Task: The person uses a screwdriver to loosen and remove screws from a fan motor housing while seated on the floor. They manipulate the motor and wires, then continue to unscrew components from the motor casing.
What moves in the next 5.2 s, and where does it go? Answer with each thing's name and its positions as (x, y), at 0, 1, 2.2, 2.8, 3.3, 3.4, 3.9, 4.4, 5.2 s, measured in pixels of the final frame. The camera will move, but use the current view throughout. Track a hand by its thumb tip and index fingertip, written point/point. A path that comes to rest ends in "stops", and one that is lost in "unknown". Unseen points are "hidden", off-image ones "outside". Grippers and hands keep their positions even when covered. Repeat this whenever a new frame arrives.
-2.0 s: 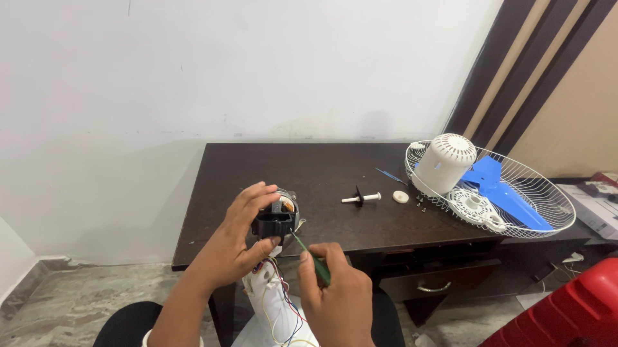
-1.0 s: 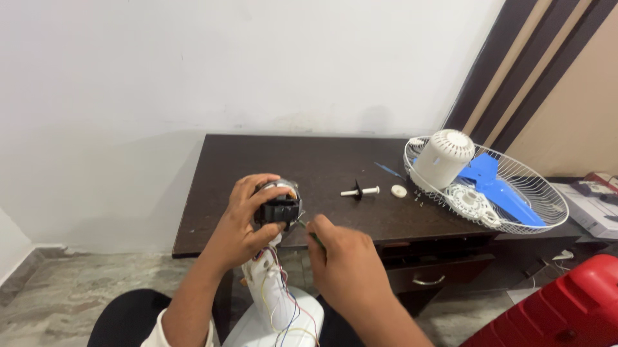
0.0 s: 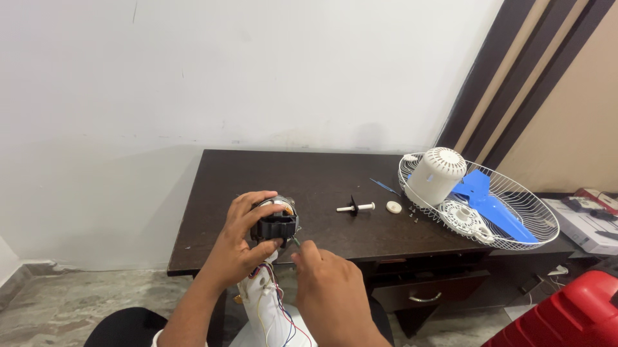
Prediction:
green-handled screwdriver: (298, 245) (300, 241) (314, 244) (302, 235) (304, 232) (304, 231) (317, 224) stops
fan motor on white stand: (275, 221) (277, 221) (280, 219) (278, 218) (275, 218) (275, 218) (289, 214) stops
left hand: (275, 247)/(281, 209) (280, 243)/(284, 211) (290, 247)/(284, 215) (288, 243)/(283, 215) (286, 242)/(281, 215) (286, 240)/(281, 214) (301, 231)/(294, 208) stops
right hand: (295, 258)/(307, 266) (315, 267)/(312, 244) (307, 247)/(314, 248) (307, 250)/(316, 247) (314, 244)/(320, 237) (312, 238)/(322, 236) (323, 217)/(329, 225) (323, 218)/(332, 233) (323, 235)/(330, 237)

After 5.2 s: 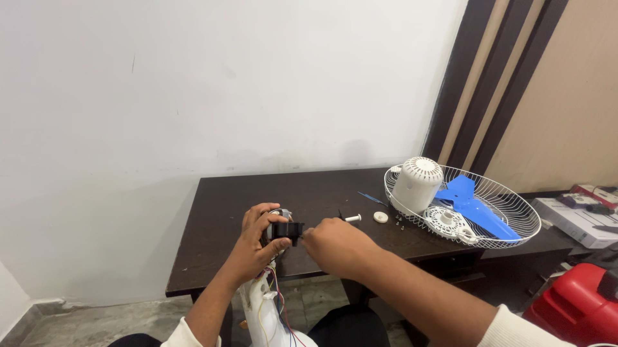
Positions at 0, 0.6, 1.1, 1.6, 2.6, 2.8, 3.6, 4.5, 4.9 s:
left hand: (291, 244)/(284, 225) (289, 246)/(278, 223) (292, 250)/(280, 204) (285, 246)/(276, 211) (283, 245)/(269, 213) stops
right hand: (309, 247)/(316, 249) (314, 234)/(311, 247) (309, 238)/(311, 246) (310, 238)/(309, 242) (315, 251)/(314, 245) (317, 255)/(305, 238) (306, 244)/(308, 251) (310, 254)/(315, 249) (318, 258)/(312, 248)

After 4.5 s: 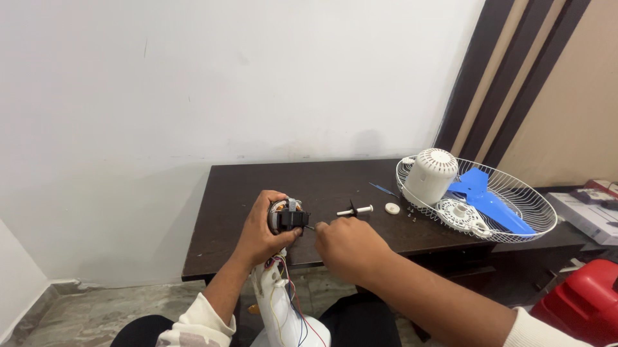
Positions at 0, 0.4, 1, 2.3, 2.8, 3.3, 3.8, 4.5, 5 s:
green-handled screwdriver: (313, 228) (313, 228) (312, 228) (339, 243) (332, 244) (328, 236) (316, 227) stops
right hand: (323, 243)/(329, 239) (331, 247)/(325, 238) (334, 247)/(331, 237) (326, 239)/(328, 234) (323, 238)/(325, 238) (320, 227)/(326, 237) (322, 225)/(318, 236) (322, 231)/(325, 233) (325, 243)/(327, 236)

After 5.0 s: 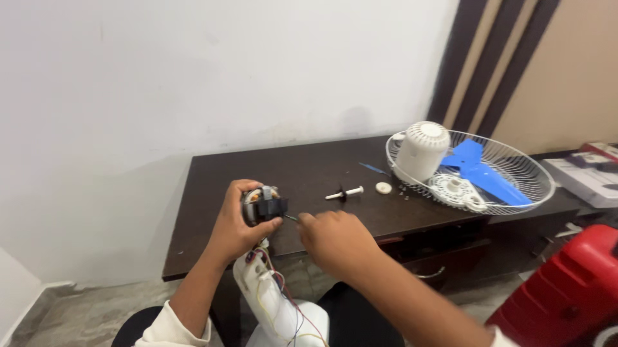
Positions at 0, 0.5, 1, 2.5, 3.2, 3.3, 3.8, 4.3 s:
green-handled screwdriver: (295, 220) (315, 296) hidden hidden hidden hidden outside outside
fan motor on white stand: (263, 206) (270, 205) (267, 213) (316, 273) outside outside (292, 334) (263, 330)
left hand: (277, 222)/(255, 188) (281, 217)/(268, 189) (264, 223)/(262, 199) (262, 307)/(310, 238) outside outside outside outside
right hand: (303, 234)/(307, 226) (313, 287)/(318, 278) (306, 279)/(316, 272) (294, 298)/(317, 259) (397, 342)/(371, 336) outside outside outside

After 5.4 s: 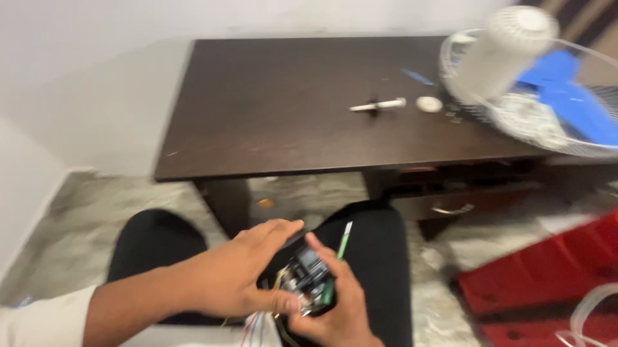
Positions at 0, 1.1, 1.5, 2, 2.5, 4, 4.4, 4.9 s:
green-handled screwdriver: (336, 267) (398, 307) (400, 320) (391, 309) (391, 305) (360, 313) stops
fan motor on white stand: (304, 280) (330, 276) (333, 288) (338, 294) stops
left hand: (295, 310)/(296, 224) (349, 282)/(351, 285) (358, 269)/(356, 282) (367, 288)/(356, 290) (367, 284)/(353, 287) (371, 297)/(353, 291) stops
right hand: (287, 308)/(316, 253) (424, 310)/(414, 290) (392, 309)/(396, 312) (381, 301)/(386, 305) (379, 297)/(387, 304) (369, 319)/(379, 336) (369, 326)/(382, 331) (373, 332)/(380, 331)

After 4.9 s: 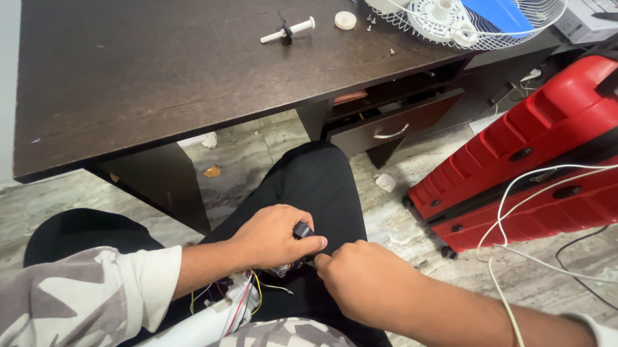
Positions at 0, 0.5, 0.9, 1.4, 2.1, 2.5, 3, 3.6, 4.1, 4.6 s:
green-handled screwdriver: (311, 262) (316, 263) (316, 266) (320, 268) (311, 264) (317, 264) (341, 273) (307, 265) (298, 297) (274, 263)
fan motor on white stand: (288, 254) (287, 255) (292, 254) (294, 255) (291, 257) (285, 255) (276, 259) (265, 248) (252, 249) (242, 246)
left hand: (321, 246)/(303, 244) (324, 246)/(302, 244) (325, 248)/(304, 242) (328, 250)/(308, 240) (326, 249)/(306, 244) (317, 239)/(303, 241) (307, 241)/(293, 244) (297, 225)/(286, 229) (271, 214)/(273, 232) (250, 210)/(259, 226)
right hand: (328, 278)/(336, 276) (327, 275)/(331, 272) (329, 272)/(335, 281) (326, 271)/(325, 289) (335, 288)/(336, 281) (327, 278)/(335, 276) (330, 275)/(337, 265) (310, 278)/(309, 266) (290, 297)/(288, 288) (281, 282)/(279, 267)

